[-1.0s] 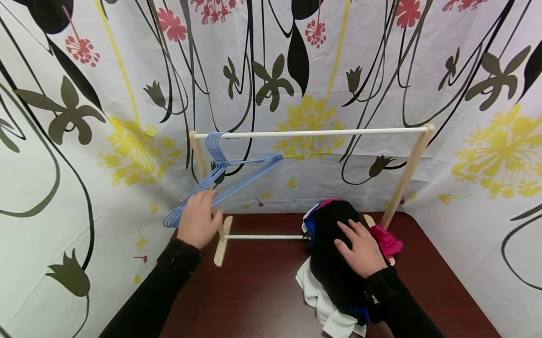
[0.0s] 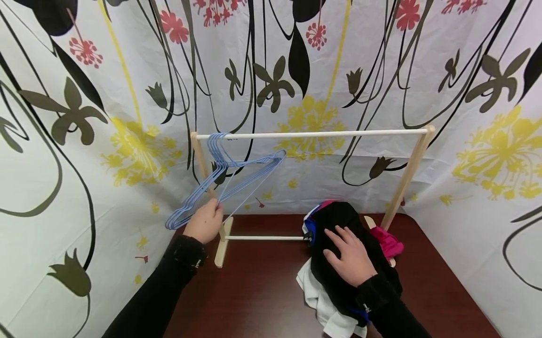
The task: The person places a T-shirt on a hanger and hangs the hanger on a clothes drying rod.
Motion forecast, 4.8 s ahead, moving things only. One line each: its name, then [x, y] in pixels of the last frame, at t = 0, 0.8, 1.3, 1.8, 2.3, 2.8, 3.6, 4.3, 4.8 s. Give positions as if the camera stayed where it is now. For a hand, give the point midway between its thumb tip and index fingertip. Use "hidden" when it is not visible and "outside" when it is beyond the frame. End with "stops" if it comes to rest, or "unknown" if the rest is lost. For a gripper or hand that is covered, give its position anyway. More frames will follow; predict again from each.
light blue wire hanger: [235, 175] [243, 172] [241, 171] [259, 190] [268, 208] [269, 211] [272, 214] [279, 218] [285, 219]
left hand: [223, 209] [237, 209] [237, 211] [248, 232] [253, 246] [255, 249] [257, 250] [260, 254] [267, 257]
right hand: [330, 242] [336, 244] [337, 245] [340, 246] [346, 224] [326, 210] [328, 213] [340, 206] [344, 197]

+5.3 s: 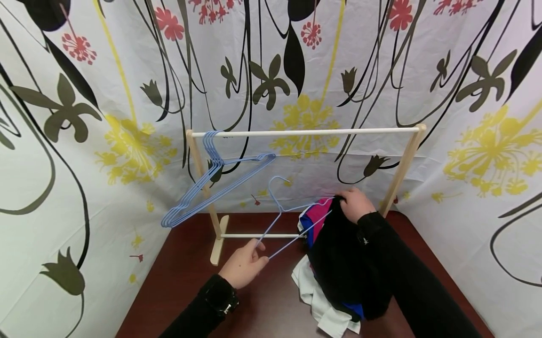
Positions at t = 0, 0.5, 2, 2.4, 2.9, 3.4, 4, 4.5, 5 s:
light blue wire hanger: [286, 218] [287, 218] [320, 211] [325, 216] [339, 211] [345, 211] [355, 212] [355, 212] [352, 216]
left hand: [269, 255] [269, 256] [308, 248] [315, 251] [300, 240] [322, 264] [302, 263] [294, 265] [296, 250]
right hand: [343, 196] [341, 195] [325, 206] [327, 205] [341, 198] [346, 200] [357, 200] [359, 200] [352, 209]

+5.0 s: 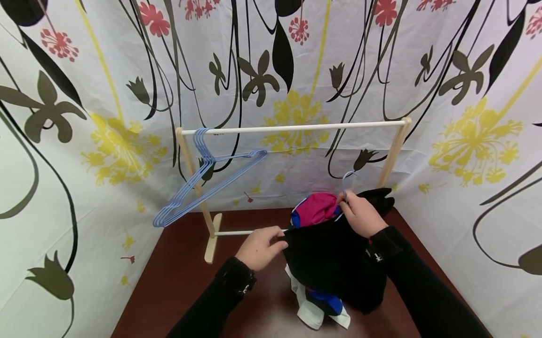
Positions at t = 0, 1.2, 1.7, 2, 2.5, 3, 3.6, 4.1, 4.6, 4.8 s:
light blue wire hanger: [343, 209] [330, 217] [330, 217] [329, 217] [324, 214] [314, 208] [317, 206] [332, 213] [336, 211] [341, 208]
black T-shirt: [335, 253] [339, 261] [343, 259] [346, 256] [345, 253] [344, 250] [343, 251] [347, 257] [348, 256] [351, 253]
left hand: [289, 245] [316, 243] [315, 248] [313, 247] [308, 249] [303, 244] [307, 243] [316, 250] [316, 254] [316, 260]
right hand: [343, 202] [330, 209] [346, 198] [363, 203] [381, 193] [384, 201] [377, 211] [351, 203] [361, 201] [364, 199]

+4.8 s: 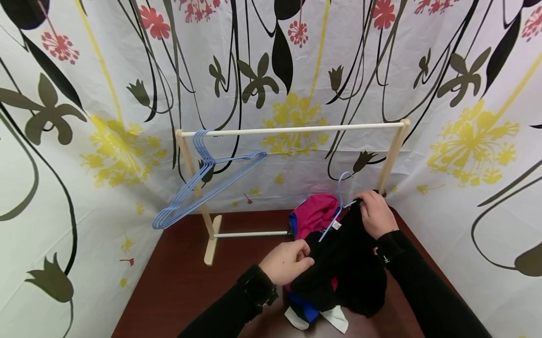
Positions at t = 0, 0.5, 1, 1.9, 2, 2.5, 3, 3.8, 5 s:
light blue wire hanger: [340, 209] [339, 206] [353, 199] [373, 167] [374, 164] [386, 164] [379, 164] stops
black T-shirt: [351, 255] [355, 258] [363, 262] [369, 238] [370, 233] [368, 242] [370, 243] [362, 224] [362, 224]
left hand: [315, 262] [323, 264] [342, 257] [372, 230] [373, 225] [380, 217] [380, 215] [344, 232] [233, 231]
right hand: [364, 201] [363, 198] [362, 190] [376, 153] [377, 153] [384, 157] [382, 160] [380, 177] [340, 240]

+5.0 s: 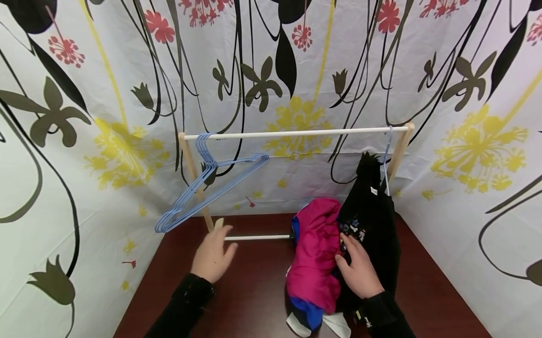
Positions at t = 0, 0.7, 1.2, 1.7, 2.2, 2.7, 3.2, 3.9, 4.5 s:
light blue wire hanger: hidden hidden [226, 174] [224, 176] [225, 171] [247, 191] [260, 210] [264, 216] [267, 218]
left hand: [236, 235] [190, 198] [202, 207] [209, 210] [216, 210] [232, 235] [250, 254] [256, 258] [259, 260]
right hand: [344, 245] [343, 248] [344, 248] [344, 249] [343, 249] [337, 249] [319, 225] [306, 218] [320, 219]

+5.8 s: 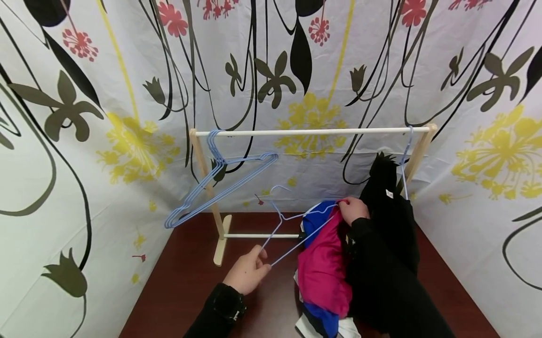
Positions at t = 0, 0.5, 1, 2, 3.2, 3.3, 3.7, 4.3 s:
light blue wire hanger: [287, 224] [295, 224] [294, 226] [304, 219] [327, 217] [328, 217] [330, 217] [337, 213]
left hand: [271, 263] [281, 261] [281, 263] [289, 254] [283, 244] [285, 248] [301, 266] [284, 267]
right hand: [345, 203] [338, 200] [340, 203] [314, 207] [328, 204] [330, 203] [331, 203] [340, 198]

